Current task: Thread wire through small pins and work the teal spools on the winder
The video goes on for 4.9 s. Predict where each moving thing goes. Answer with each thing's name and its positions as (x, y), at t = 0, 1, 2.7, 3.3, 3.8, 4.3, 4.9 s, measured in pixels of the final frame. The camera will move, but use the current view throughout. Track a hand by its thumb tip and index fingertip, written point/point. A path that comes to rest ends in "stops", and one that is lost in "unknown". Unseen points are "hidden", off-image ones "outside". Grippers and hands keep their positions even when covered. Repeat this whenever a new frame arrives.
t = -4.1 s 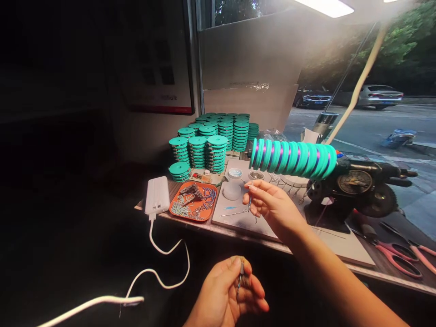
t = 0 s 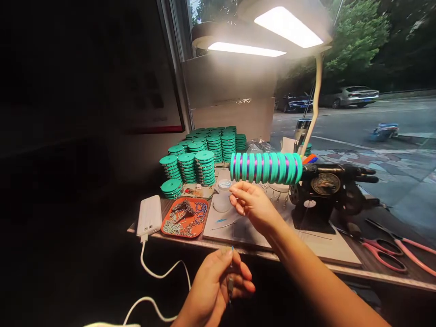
thin wire strung with small metal pins and beads: (231, 277) (230, 270) (231, 246) (231, 215) (231, 190) (231, 255) (230, 266)
left hand: (237, 248)/(240, 262) (232, 263)/(239, 266) (227, 206)/(227, 202) unknown
right hand: (231, 188)/(235, 192) (230, 265)/(231, 268) (229, 260)/(224, 256) unknown

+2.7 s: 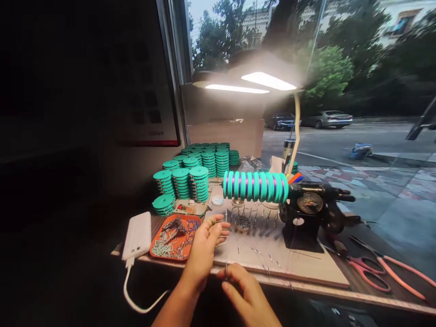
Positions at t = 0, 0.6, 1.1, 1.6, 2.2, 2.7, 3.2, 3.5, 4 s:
thin wire strung with small metal pins and beads: (226, 270) (226, 236) (226, 210) (225, 280) (224, 293) (224, 293) (224, 297) (222, 299) (225, 251)

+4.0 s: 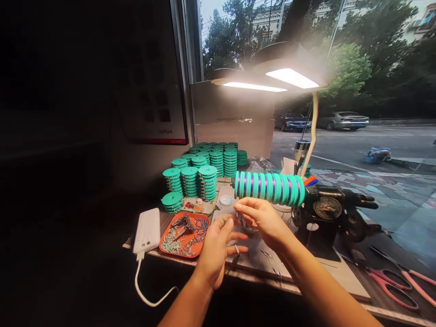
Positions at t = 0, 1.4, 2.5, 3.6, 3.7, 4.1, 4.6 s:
thin wire strung with small metal pins and beads: (236, 250) (237, 262) (248, 259) (247, 240) (246, 234) (244, 236) (243, 244)
left hand: (235, 219)/(238, 218) (238, 254)/(243, 261) (248, 259)/(254, 278) (245, 233)/(253, 232) (247, 230)/(252, 236) (247, 229)/(252, 236) (248, 241)/(252, 257)
right hand: (235, 205)/(237, 210) (234, 245)/(235, 254) (246, 221)/(245, 229) (244, 217)/(247, 224) (244, 216)/(245, 224) (245, 215)/(246, 222) (244, 219)/(247, 226)

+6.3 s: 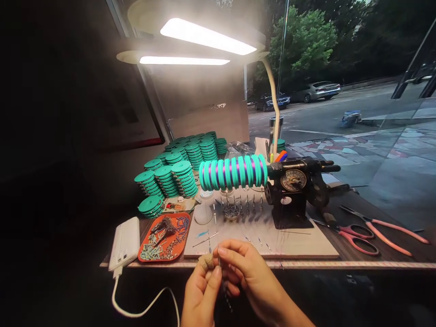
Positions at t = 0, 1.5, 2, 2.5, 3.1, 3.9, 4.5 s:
thin wire strung with small metal pins and beads: (222, 277) hidden hidden (211, 237) (217, 281) (215, 296) (215, 286)
right hand: (217, 248)/(217, 258) (204, 207)/(210, 205) unknown

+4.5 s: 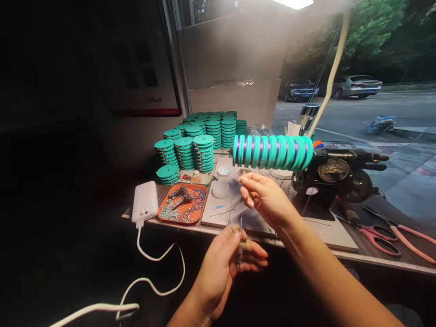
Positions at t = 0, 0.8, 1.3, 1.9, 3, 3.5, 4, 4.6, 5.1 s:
thin wire strung with small metal pins and beads: (240, 245) (235, 241) (236, 209) (239, 232) (238, 243) (236, 221) (241, 203) (239, 225) (236, 221)
left hand: (241, 232)/(246, 241) (238, 233)/(241, 238) (244, 185)/(246, 186) (246, 196)/(248, 200) (242, 215)/(245, 221) (238, 189)/(246, 190) (242, 191)/(245, 195) (242, 208)/(249, 212) (239, 203)/(241, 208)
right hand: (241, 179)/(242, 184) (238, 178)/(238, 184) (238, 178)/(241, 185) (239, 169)/(238, 175) (238, 170)/(238, 175) (238, 177)/(240, 182) (237, 180)/(242, 187) (239, 199)/(242, 205) (245, 187)/(243, 188)

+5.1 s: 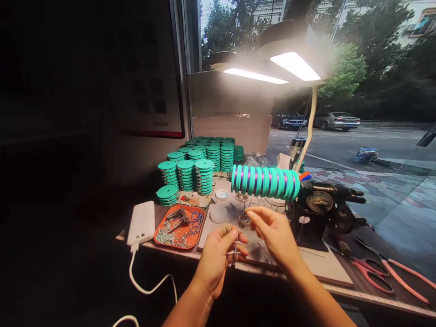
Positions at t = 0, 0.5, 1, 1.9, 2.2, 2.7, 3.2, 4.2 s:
thin wire strung with small metal pins and beads: (236, 247) (247, 234) (245, 268) (246, 239) (245, 237) (241, 282) (239, 287) (245, 249)
left hand: (239, 229)/(241, 234) (246, 235)/(246, 226) (246, 251)/(253, 268) (249, 257)/(258, 247) (252, 223)/(259, 233) (247, 248)/(253, 264) (245, 258)/(252, 275) (247, 239)/(246, 226)
right hand: (245, 213)/(242, 214) (246, 209)/(247, 215) (246, 215)/(249, 224) (248, 214)/(250, 221) stops

